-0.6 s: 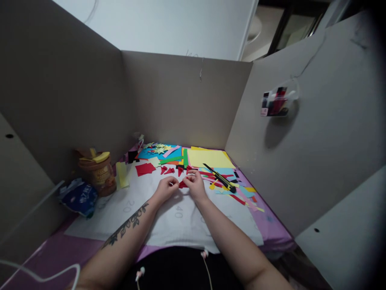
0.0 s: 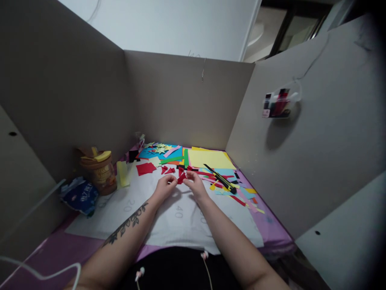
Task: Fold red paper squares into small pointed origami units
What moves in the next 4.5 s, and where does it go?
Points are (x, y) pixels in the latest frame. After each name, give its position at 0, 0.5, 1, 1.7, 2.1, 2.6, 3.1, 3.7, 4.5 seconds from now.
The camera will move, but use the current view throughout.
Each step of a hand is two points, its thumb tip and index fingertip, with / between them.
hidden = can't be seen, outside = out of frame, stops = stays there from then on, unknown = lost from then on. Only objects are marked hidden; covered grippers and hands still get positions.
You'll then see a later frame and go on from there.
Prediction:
right hand: (184, 179)/(187, 174) (182, 182)/(182, 183) (182, 182)/(184, 184) (184, 183)/(185, 180) (185, 183)/(186, 181) (189, 184)/(185, 185) (183, 182)/(181, 185) (187, 178)/(185, 181) (185, 183)/(182, 182)

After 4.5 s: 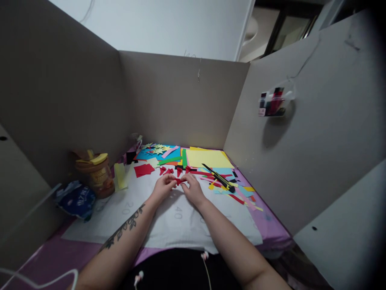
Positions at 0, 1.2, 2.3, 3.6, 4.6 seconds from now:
left hand: (177, 181)/(176, 180) (177, 182)/(176, 185) (178, 186)/(178, 186) (181, 186)/(181, 187) (178, 183)/(178, 184)

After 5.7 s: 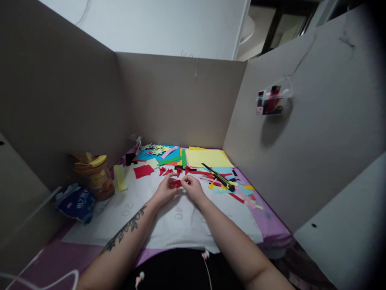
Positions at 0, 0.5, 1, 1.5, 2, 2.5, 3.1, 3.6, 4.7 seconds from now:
red paper square: (144, 171) (144, 171) (144, 171) (144, 171) (144, 171) (144, 171) (144, 171) (144, 171) (150, 162)
left hand: (180, 189)/(178, 176) (175, 181)/(175, 185) (177, 183)/(177, 187) (172, 177)/(170, 183) (177, 181)/(174, 186) (173, 179)/(173, 185) (178, 188)/(179, 192) (154, 177)/(157, 177) (151, 162)/(152, 165)
right hand: (183, 182)/(183, 184) (183, 182)/(180, 183) (181, 185)/(180, 187) (183, 181)/(184, 184) (180, 183)/(182, 185) (184, 180)/(185, 184) (184, 176)/(184, 179) (177, 175)/(178, 173) (176, 177)/(178, 169)

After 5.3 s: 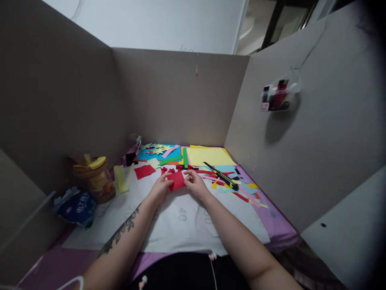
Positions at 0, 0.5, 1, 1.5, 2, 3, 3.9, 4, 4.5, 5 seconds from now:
red paper square: (176, 180) (178, 181) (180, 179) (177, 179) (177, 180) (178, 191) stops
left hand: (175, 182)/(174, 175) (176, 183)/(177, 177) (178, 180)/(181, 178) (182, 182)/(177, 173) (182, 182)/(179, 176) (178, 197)/(178, 192) (171, 193)/(177, 194) (171, 193)/(177, 194) (174, 194)/(179, 194) (172, 188)/(175, 186)
right hand: (185, 182)/(184, 175) (188, 184)/(184, 181) (188, 178)/(190, 180) (185, 180)/(187, 181) (185, 179)/(188, 182) (186, 191)/(184, 193) (186, 192)/(180, 194) (186, 192)/(180, 194) (187, 192)/(179, 191) (191, 187)/(184, 186)

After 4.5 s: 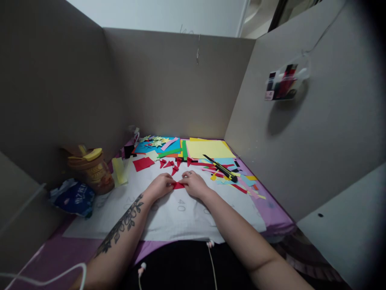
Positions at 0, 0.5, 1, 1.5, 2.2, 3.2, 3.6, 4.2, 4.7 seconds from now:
red paper square: (179, 185) (179, 184) (179, 183) (178, 181) (178, 170) (181, 174) (179, 180) (175, 174) (180, 181)
left hand: (173, 186)/(178, 186) (170, 180)/(174, 178) (176, 179)/(178, 175) (176, 180)/(178, 182) (172, 170)/(170, 173) (174, 177)/(175, 176) (180, 182)/(182, 177) (175, 179)/(173, 170) (174, 187)/(183, 189)
right hand: (185, 184)/(178, 183) (190, 179)/(183, 178) (183, 180)/(181, 181) (181, 180)/(179, 182) (187, 173)/(185, 168) (186, 176)/(184, 166) (183, 178)/(183, 180) (180, 181)/(177, 182) (187, 183)/(182, 186)

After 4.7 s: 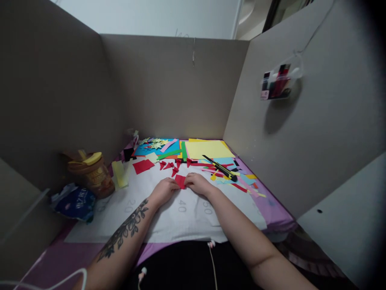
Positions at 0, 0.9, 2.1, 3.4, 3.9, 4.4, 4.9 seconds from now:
right hand: (187, 184)/(183, 187) (185, 182)/(187, 185) (184, 181)/(187, 180) (185, 181)/(186, 184) (186, 181)/(186, 184) (184, 183)/(186, 181) (188, 184)/(182, 186)

